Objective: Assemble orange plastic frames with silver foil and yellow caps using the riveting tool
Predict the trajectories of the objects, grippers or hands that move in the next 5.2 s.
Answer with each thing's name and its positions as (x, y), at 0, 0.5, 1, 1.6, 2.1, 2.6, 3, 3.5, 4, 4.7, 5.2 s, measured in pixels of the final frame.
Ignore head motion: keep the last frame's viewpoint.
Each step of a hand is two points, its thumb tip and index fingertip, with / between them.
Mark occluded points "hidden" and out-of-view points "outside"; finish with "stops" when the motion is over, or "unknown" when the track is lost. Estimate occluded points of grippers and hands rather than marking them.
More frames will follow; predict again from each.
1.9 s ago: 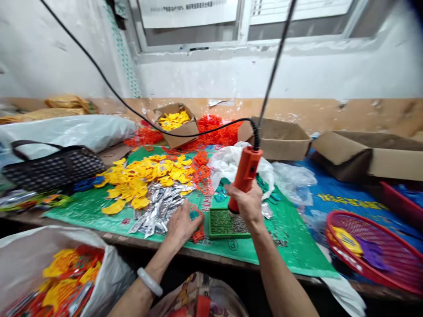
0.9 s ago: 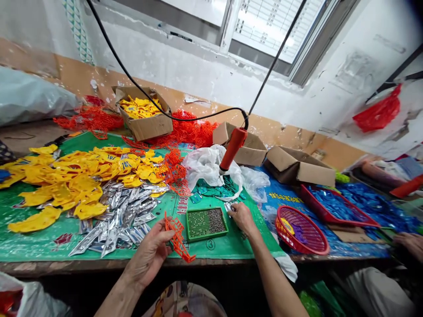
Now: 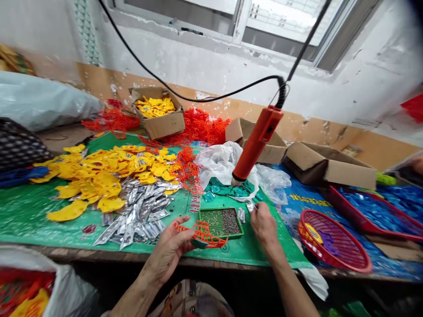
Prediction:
orange plastic frame with teal cap: (202, 235) (206, 250) (205, 254) (189, 247) (197, 238) (202, 236) (201, 238) (198, 242) (203, 236) (205, 239) (205, 239)
silver foil piece: (251, 207) (215, 249) (213, 262) (198, 256) (203, 252) (205, 252) hidden hidden hidden hidden hidden
left hand: (196, 230)/(188, 219) (207, 251)/(198, 257) (198, 260)/(192, 266) (190, 260)/(183, 265) (195, 254)/(190, 254) (195, 251)/(194, 247) (193, 255)/(194, 251) (191, 257)/(192, 257) (190, 253)/(194, 244) (194, 258)/(205, 251) (192, 262)/(201, 258)
right hand: (254, 209)/(252, 208) (227, 252)/(213, 240) (219, 265)/(216, 261) (203, 256)/(201, 244) (211, 250)/(206, 242) (212, 254)/(209, 240) (211, 258)/(207, 243) (209, 258)/(204, 251) (216, 255)/(212, 247) (216, 261)/(213, 251) (216, 266)/(215, 252)

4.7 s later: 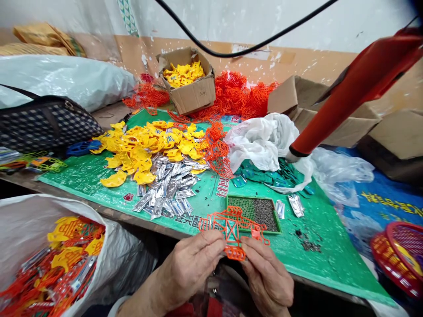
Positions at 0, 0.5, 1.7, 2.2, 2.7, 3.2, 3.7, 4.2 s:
orange electric screwdriver: (350, 95) (350, 95) (350, 95) (350, 95) (350, 95) (350, 95) (334, 97) (309, 157)
orange plastic frame with teal cap: (232, 232) (232, 231) (230, 234) (223, 240) (221, 245) (212, 240) (212, 225) (214, 219)
silver foil piece: hidden hidden hidden hidden hidden (211, 230) (210, 217) (215, 212)
left hand: (217, 252)/(231, 248) (214, 255)/(226, 255) (218, 264)/(232, 253) (216, 268)/(231, 271) (215, 273)/(230, 286) (216, 243)/(223, 239) (215, 229)/(220, 220) (222, 221)/(227, 210)
right hand: (243, 257)/(241, 247) (242, 261)/(243, 249) (243, 264)/(236, 256) (236, 270)/(230, 261) (225, 271)/(222, 262) (302, 205)/(313, 190) (293, 123)/(302, 110) (260, 178)/(264, 178)

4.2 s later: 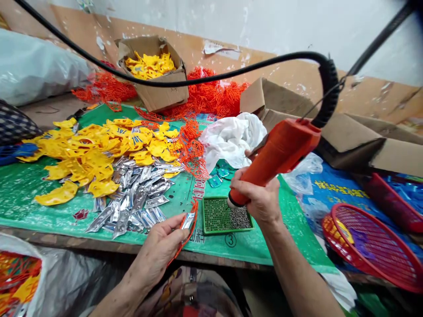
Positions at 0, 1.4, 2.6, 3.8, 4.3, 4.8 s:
orange electric screwdriver: (272, 160) (278, 173) (269, 169) (282, 176) (276, 176) (275, 179)
orange plastic frame with teal cap: (188, 229) (191, 226) (188, 229) (191, 219) (194, 225) (195, 228)
silver foil piece: (188, 221) (192, 220) (191, 222) (188, 212) (191, 218) (194, 224)
left hand: (196, 230)/(202, 216) (196, 230)/(203, 216) (199, 231)/(203, 220) (195, 219)/(193, 208) (195, 219)/(196, 216) (198, 220)/(192, 225)
right hand: (232, 181)/(236, 180) (235, 189)/(242, 187) (212, 198)/(222, 179) (235, 191)/(241, 192) (233, 192)/(240, 189) (231, 192)/(237, 192)

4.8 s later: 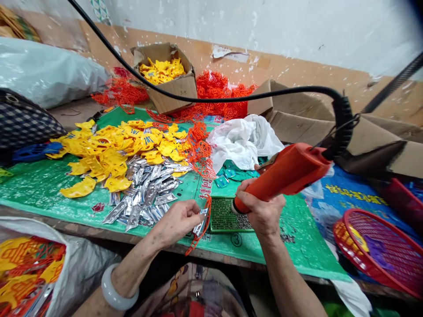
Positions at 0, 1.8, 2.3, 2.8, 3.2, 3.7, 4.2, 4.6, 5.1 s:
orange electric screwdriver: (282, 178) hidden hidden (279, 138) (261, 126) stops
orange plastic frame with teal cap: (202, 225) (197, 234) (199, 228) (180, 231) (182, 226) (174, 236) (170, 233) (171, 237) (169, 233)
silver foil piece: (200, 221) (202, 219) (200, 220) (174, 219) (184, 210) (152, 220) hidden hidden hidden
left hand: (204, 217)/(199, 221) (207, 215)/(202, 220) (203, 222)/(198, 223) (172, 211)/(182, 214) (179, 231)/(183, 223) (163, 226)/(175, 225) (168, 232)/(173, 224) (169, 234)/(175, 229) (166, 229)/(172, 224)
right hand: (238, 191)/(244, 190) (207, 222)/(217, 200) (226, 204)/(246, 180) (242, 181)/(302, 152) (190, 185)/(186, 181) (174, 187)/(176, 181) (173, 185)/(176, 179) (170, 181)/(174, 177) (182, 187)/(184, 183)

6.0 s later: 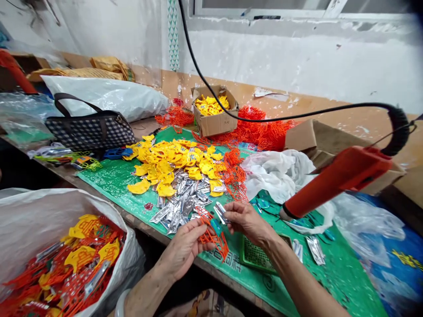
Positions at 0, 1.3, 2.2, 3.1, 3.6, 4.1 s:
orange plastic frame with teal cap: (213, 234) (203, 245) (210, 232) (242, 239) (247, 244) (247, 246)
silver foil piece: (202, 211) hidden hidden (236, 224) (242, 225) (243, 227)
silver foil piece: (221, 212) (218, 220) (219, 235) hidden hidden hidden
left hand: (212, 225)/(216, 222) (198, 245)/(202, 235) (214, 239)/(219, 221) (233, 264)/(251, 264) (236, 270)/(259, 269) (238, 271)/(258, 273)
right hand: (222, 214)/(224, 214) (220, 223)/(217, 217) (219, 237)/(220, 228) (249, 265)/(248, 262) (254, 270)/(252, 265) (255, 275)/(257, 272)

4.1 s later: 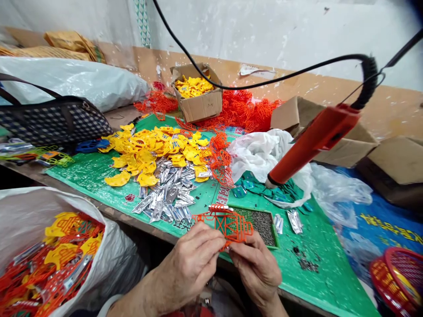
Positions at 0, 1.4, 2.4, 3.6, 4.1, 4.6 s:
orange plastic frame with teal cap: (225, 225) (232, 212) (238, 209) (235, 212) stops
silver foil piece: (221, 209) (234, 193) (239, 192) (237, 197) stops
silver foil piece: hidden (229, 228) (238, 224) (228, 224) (228, 223) hidden
left hand: (214, 250)/(233, 249) (205, 224)/(216, 218) (221, 224)/(239, 208) (219, 217)/(230, 204) (218, 218)/(233, 209) (224, 224)/(233, 225)
right hand: (233, 251)/(231, 248) (242, 233)/(233, 222) (244, 229)/(243, 218) (240, 234)/(236, 219) (240, 233)/(235, 219) (242, 234)/(235, 224)

